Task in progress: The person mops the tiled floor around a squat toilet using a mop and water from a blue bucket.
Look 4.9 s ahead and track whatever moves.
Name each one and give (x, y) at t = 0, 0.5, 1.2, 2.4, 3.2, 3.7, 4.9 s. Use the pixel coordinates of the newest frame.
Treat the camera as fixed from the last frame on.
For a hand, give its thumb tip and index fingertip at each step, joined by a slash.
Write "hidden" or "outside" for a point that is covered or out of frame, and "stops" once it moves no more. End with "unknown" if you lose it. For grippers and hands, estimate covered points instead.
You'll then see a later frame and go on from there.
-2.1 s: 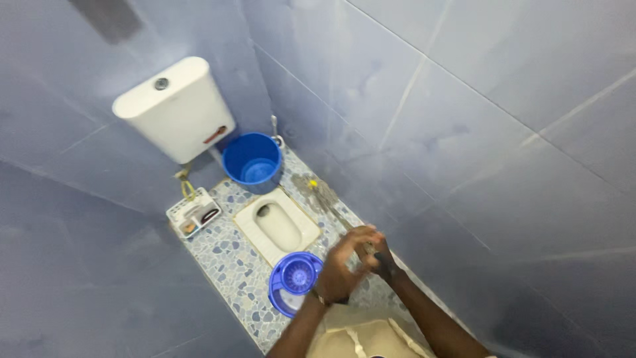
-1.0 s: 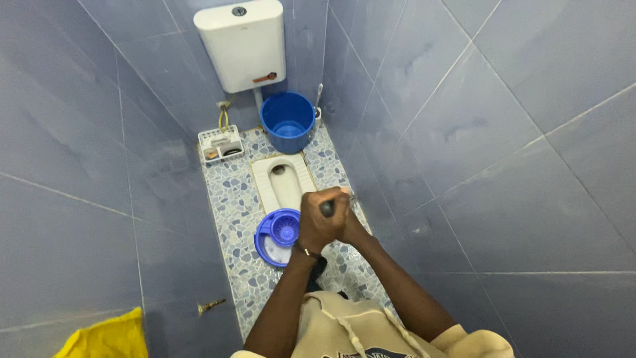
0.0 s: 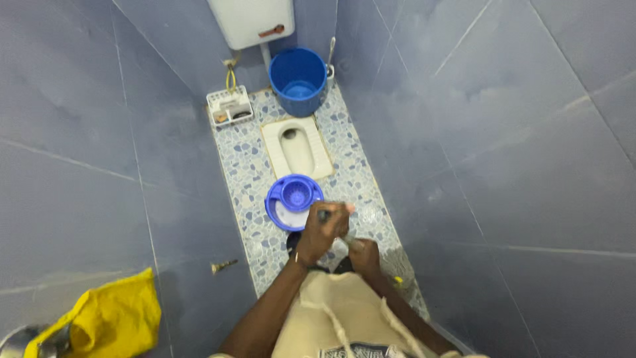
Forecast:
grey string mop with long handle: (354, 244) (331, 232) (292, 234) (355, 239) (317, 255) (318, 271) (312, 281)
left hand: (351, 210)/(338, 231) (353, 317)/(342, 311) (266, 240)/(240, 246) (386, 306)/(368, 311) (300, 231)/(295, 236) (313, 334)/(302, 339) (273, 272)/(272, 290)
right hand: (349, 243)/(350, 248) (327, 219)/(331, 232) (286, 236)/(294, 239) (341, 231)/(352, 241) (319, 255)/(319, 254) (325, 251)/(328, 256) (318, 273)/(322, 281)

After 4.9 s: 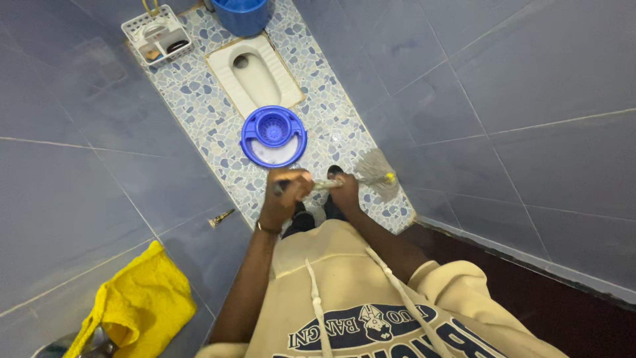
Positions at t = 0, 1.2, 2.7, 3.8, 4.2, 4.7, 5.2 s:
grey string mop with long handle: (332, 184) (370, 200) (377, 183) (402, 173) (363, 174) (402, 204) (425, 187)
left hand: (301, 177)/(302, 195) (398, 234)/(367, 251) (435, 239)/(409, 253) (472, 253)/(461, 250) (394, 214)/(380, 229) (417, 212)/(405, 227) (499, 273)/(481, 275)
right hand: (330, 179)/(334, 186) (342, 193)/(354, 198) (345, 176)/(358, 174) (385, 158)/(380, 156) (340, 169)/(346, 167) (375, 193)/(382, 201) (400, 169)/(403, 177)

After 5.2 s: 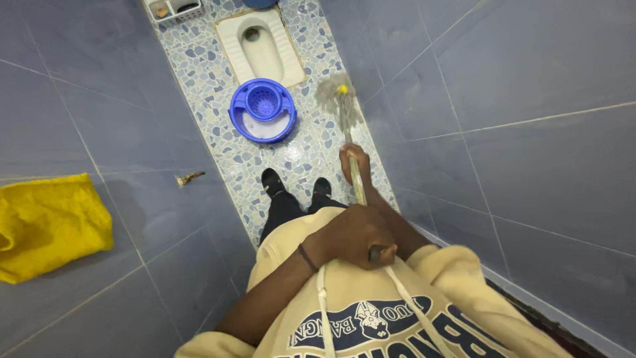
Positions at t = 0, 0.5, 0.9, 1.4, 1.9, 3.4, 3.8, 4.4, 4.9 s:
grey string mop with long handle: (354, 164) (314, 155) (323, 181) (338, 178) (319, 159) (320, 167) (335, 179) (340, 182) (345, 187)
left hand: (392, 253)/(377, 254) (311, 184)/(277, 197) (287, 157)/(278, 188) (373, 251)/(341, 257) (343, 217)/(319, 225) (344, 209)/(313, 220) (340, 189)/(301, 203) (297, 170)/(316, 180) (309, 172)/(315, 217)
right hand: (344, 150)/(347, 159) (298, 149)/(312, 153) (317, 184)/(316, 181) (326, 159)/(334, 172) (302, 155)/(313, 157) (301, 157)/(313, 166) (317, 172)/(327, 186) (328, 177)/(338, 188) (334, 175)/(342, 188)

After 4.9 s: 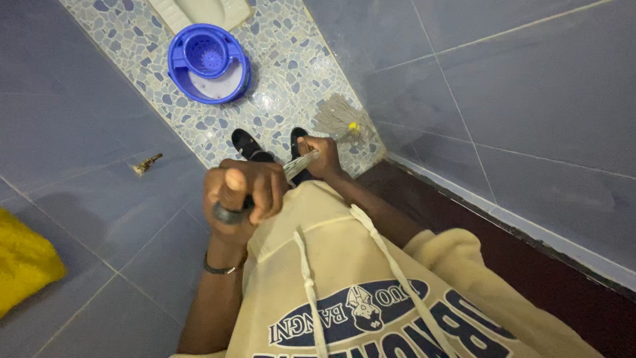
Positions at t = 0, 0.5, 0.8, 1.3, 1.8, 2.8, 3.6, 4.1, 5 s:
grey string mop with long handle: (304, 161) (310, 143) (288, 123) (286, 148) (302, 169) (307, 163) (355, 167) (336, 154) (363, 169)
left hand: (224, 178)/(254, 224) (362, 238)/(334, 248) (294, 188)/(292, 200) (173, 119)/(212, 176) (221, 202)/(252, 244) (199, 153)/(244, 195) (414, 273)/(379, 279) (321, 183)/(324, 227) (358, 198)/(337, 233)
right hand: (297, 139)/(310, 152) (297, 121)/(304, 131) (276, 109)/(288, 112) (285, 144)/(291, 144) (291, 147)/(301, 158) (300, 163)/(299, 158) (323, 135)/(329, 151) (302, 138)/(309, 146) (343, 146)/(345, 157)

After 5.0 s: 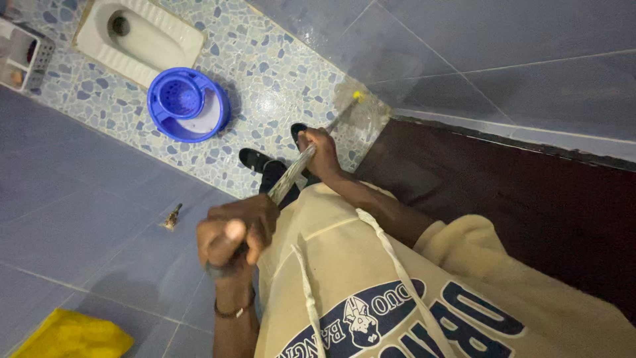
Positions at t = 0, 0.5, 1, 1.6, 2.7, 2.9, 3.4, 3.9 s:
grey string mop with long handle: (303, 159) (274, 140) (255, 173) (284, 174) (255, 173) (245, 171) (257, 149) (254, 142)
left hand: (229, 226)/(250, 259) (275, 228)/(283, 234) (109, 217)/(160, 246) (286, 302)/(273, 304) (167, 213)/(194, 251) (144, 215)/(185, 252) (306, 229)/(309, 207) (242, 200)/(240, 184)
right hand: (299, 135)/(307, 145) (262, 124)/(274, 127) (265, 166)/(271, 160) (277, 155)/(287, 165) (262, 143)/(273, 144) (250, 142)/(257, 137) (246, 126)/(247, 120) (241, 90)/(232, 92)

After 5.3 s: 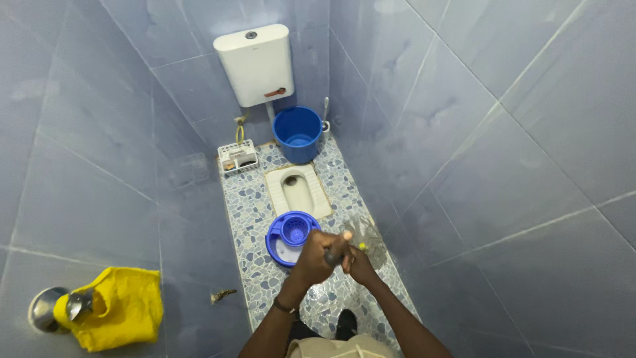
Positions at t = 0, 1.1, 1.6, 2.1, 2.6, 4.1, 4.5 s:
grey string mop with long handle: (350, 251) (370, 280) (353, 283) (368, 304) (376, 289) (373, 295) (352, 279)
left hand: (346, 236)/(343, 263) (406, 335)/(383, 344) (342, 253)/(342, 287) (348, 250)/(345, 291) (401, 352)/(389, 356) (390, 336)/(374, 350) (350, 314)/(350, 334)
right hand: (339, 257)/(339, 253) (363, 260)/(364, 274) (344, 292)/(349, 291) (363, 307)/(364, 317) (363, 277)/(366, 284) (360, 283)/(365, 295) (338, 282)/(347, 280)

